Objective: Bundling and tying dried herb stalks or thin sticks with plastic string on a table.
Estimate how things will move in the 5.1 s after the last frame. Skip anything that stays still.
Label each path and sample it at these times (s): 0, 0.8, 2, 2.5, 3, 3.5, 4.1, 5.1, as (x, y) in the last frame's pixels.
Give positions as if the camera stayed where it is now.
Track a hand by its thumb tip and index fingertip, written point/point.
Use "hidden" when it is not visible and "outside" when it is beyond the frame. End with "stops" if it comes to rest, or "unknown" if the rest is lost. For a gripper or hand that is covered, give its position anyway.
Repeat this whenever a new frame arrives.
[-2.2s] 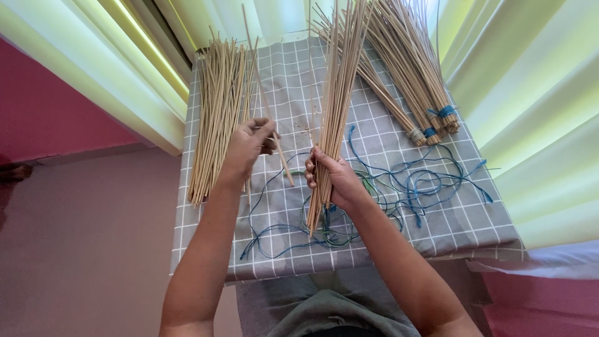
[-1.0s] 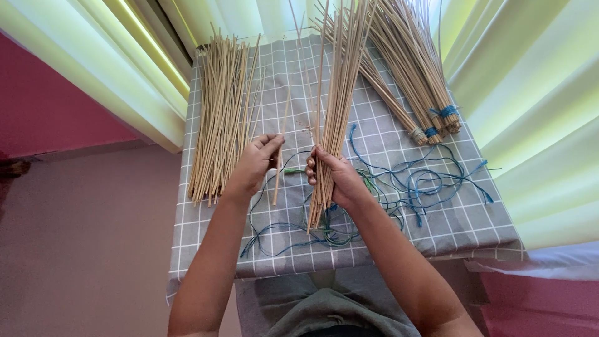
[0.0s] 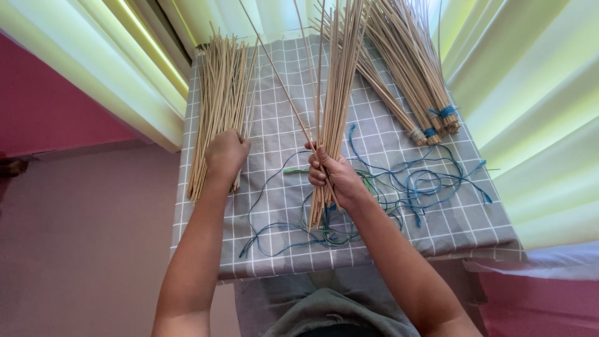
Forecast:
bundle of thin dried sticks: (336, 103) (336, 103) (340, 103) (260, 99) (252, 102) (266, 100) (256, 101) (253, 105)
left hand: (245, 142)/(241, 146) (255, 146)/(243, 149) (304, 140)/(303, 143) (289, 97)/(297, 73) (285, 102)/(288, 131) (301, 131)/(294, 139) (291, 131)/(291, 135) (288, 135)/(295, 139)
right hand: (321, 145)/(306, 145) (320, 146)/(307, 145) (317, 144)/(311, 140) (272, 175)/(275, 172) (282, 190)/(284, 177) (290, 194)/(290, 172) (283, 195)/(286, 182) (289, 196)/(286, 179)

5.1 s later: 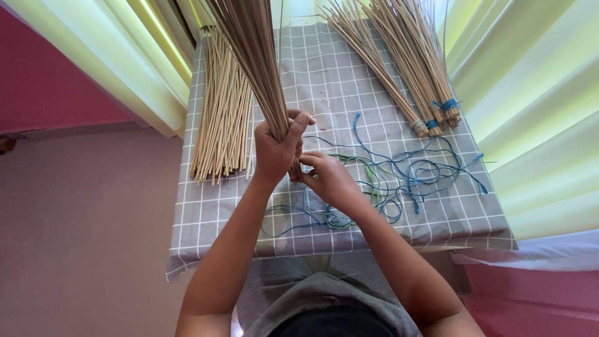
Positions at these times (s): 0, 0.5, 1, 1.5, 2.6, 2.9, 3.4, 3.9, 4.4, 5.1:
bundle of thin dried sticks: (268, 84) (276, 87) (285, 87) (281, 83) (244, 77) (229, 78) (220, 87) (296, 80) (216, 171) (212, 207)
left hand: (302, 114)/(309, 120) (315, 134)/(308, 149) (316, 129)/(311, 147) (312, 131)/(308, 149) (299, 120)/(301, 137) (292, 119)/(292, 135) (297, 127)/(290, 155) (322, 165)/(347, 158) (327, 227)/(325, 226) (315, 204)/(313, 206)
right hand: (297, 178)/(294, 162) (304, 175)/(303, 175) (300, 175)/(307, 176) (299, 179)/(307, 178) (297, 178)/(301, 173) (287, 191)/(297, 150) (303, 186)/(314, 193) (325, 184)/(345, 193) (321, 265)/(343, 263) (410, 168)/(384, 152)

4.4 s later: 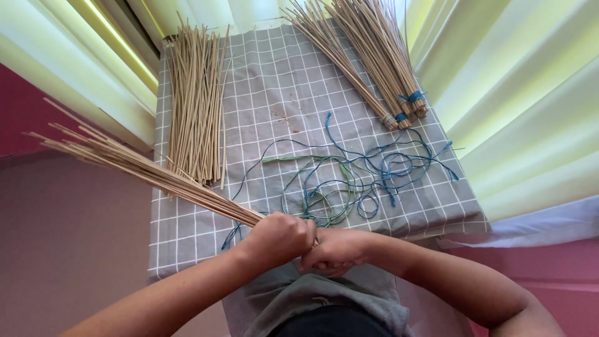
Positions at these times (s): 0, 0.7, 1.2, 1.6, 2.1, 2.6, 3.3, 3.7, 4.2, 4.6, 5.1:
bundle of thin dried sticks: (183, 188) (181, 225) (163, 242) (153, 243) (151, 244) (151, 246) (178, 217) (190, 231) (190, 238) (195, 213) (188, 219)
blue plastic string: (410, 167) (410, 167) (410, 167) (410, 167) (410, 167) (410, 167) (410, 167) (410, 167) (421, 200) (361, 153) (325, 166)
blue plastic string: (371, 154) (371, 154) (371, 154) (371, 154) (375, 155) (364, 139) (309, 117) (301, 136) stops
left hand: (304, 232)/(301, 231) (289, 211)/(287, 213) (269, 215)/(264, 213) (260, 216)/(256, 216) (260, 213)/(255, 216) (260, 215)/(255, 215) (261, 165)/(260, 156) (284, 192)/(286, 175) (276, 197)/(276, 197) (275, 168)/(285, 146) (277, 169)/(274, 153)
right hand: (299, 271)/(321, 266) (372, 167)/(348, 153) (358, 144)/(347, 146) (382, 152)/(378, 144) (377, 155)/(377, 150) (385, 112)/(386, 103) (345, 103)/(340, 96) (416, 143)/(423, 145) (438, 155)/(444, 158) (361, 92)/(363, 84) (317, 131)/(316, 126)

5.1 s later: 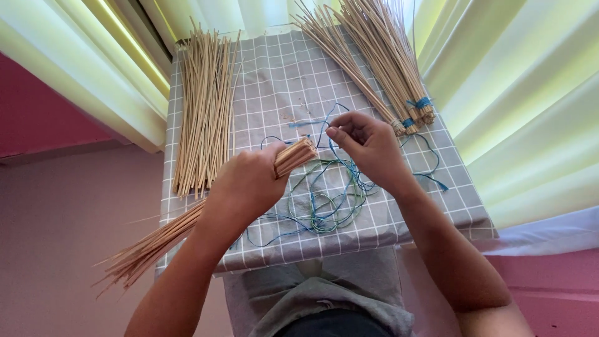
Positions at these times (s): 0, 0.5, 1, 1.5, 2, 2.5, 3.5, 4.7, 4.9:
bundle of thin dried sticks: (201, 213) (160, 215) (183, 222) (186, 220) (173, 219) (194, 219) (181, 210) (183, 216) (198, 229)
blue plastic string: (346, 159) (310, 184) (309, 193) (310, 197) (308, 202) (323, 211) (317, 200) (325, 201) (340, 216)
left hand: (288, 168)/(285, 152) (309, 193)/(279, 164) (309, 196)/(305, 180) (302, 196)/(297, 197) (296, 203)/(287, 202) (311, 217)/(307, 215) (305, 189)/(301, 193) (308, 194)/(302, 198) (321, 204)/(312, 208)
right hand: (328, 132)/(328, 126) (315, 178)/(319, 174) (314, 192)/(317, 184) (316, 195)/(318, 187) (322, 194)/(318, 194) (317, 188)/(315, 189) (329, 181)/(323, 186) (332, 187)/(325, 191) (329, 179)/(327, 181)

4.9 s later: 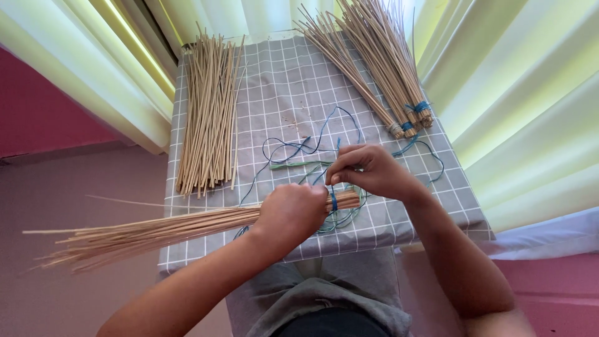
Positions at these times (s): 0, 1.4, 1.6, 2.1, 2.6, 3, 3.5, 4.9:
bundle of thin dried sticks: (201, 224) (185, 216) (173, 216) (205, 224) (191, 225) (207, 235) (184, 222) (215, 233)
blue plastic string: (334, 199) (303, 172) (301, 175) (326, 195) (323, 198) (325, 206) (316, 192) (338, 208)
left hand: (321, 202)/(311, 206) (296, 179)/(287, 184) (293, 182)/(285, 186) (320, 203)/(312, 205) (309, 205)/(306, 209) (317, 217)/(309, 217) (307, 206)/(302, 206) (328, 213)/(320, 214)
right hand: (328, 177)/(326, 179) (312, 205)/(310, 203) (320, 197)/(317, 196) (328, 187)/(321, 187) (327, 182)/(325, 185) (321, 190)/(316, 189) (327, 188)/(321, 191) (335, 187)/(329, 191)

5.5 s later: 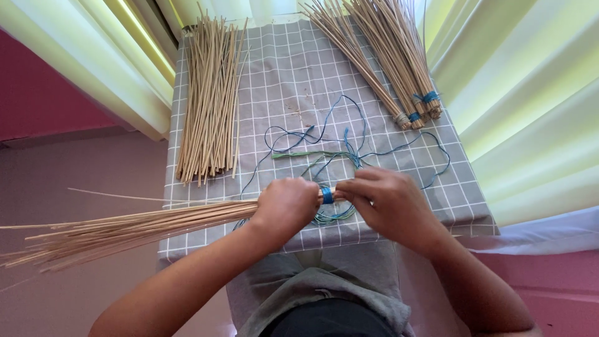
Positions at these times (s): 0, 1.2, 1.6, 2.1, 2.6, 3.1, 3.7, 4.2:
bundle of thin dried sticks: (187, 219) (214, 241) (189, 205) (192, 215) (203, 231) (191, 213) (184, 217) (185, 210)
blue plastic string: (327, 195) (347, 225) (319, 173) (317, 172) (326, 192) (311, 173) (335, 202) (335, 206)
left hand: (315, 203)/(307, 206) (340, 235)/(330, 236) (310, 182)/(306, 184) (309, 185)/(301, 185) (321, 206)/(310, 217) (307, 182)/(292, 192) (306, 200)/(307, 206) (331, 215)/(311, 203)
right hand: (342, 189)/(335, 192) (340, 177)/(335, 187) (329, 192)/(323, 189) (337, 205)/(330, 212) (322, 195)/(330, 204) (335, 219)/(334, 222) (341, 173)/(343, 192) (337, 184)/(333, 196)

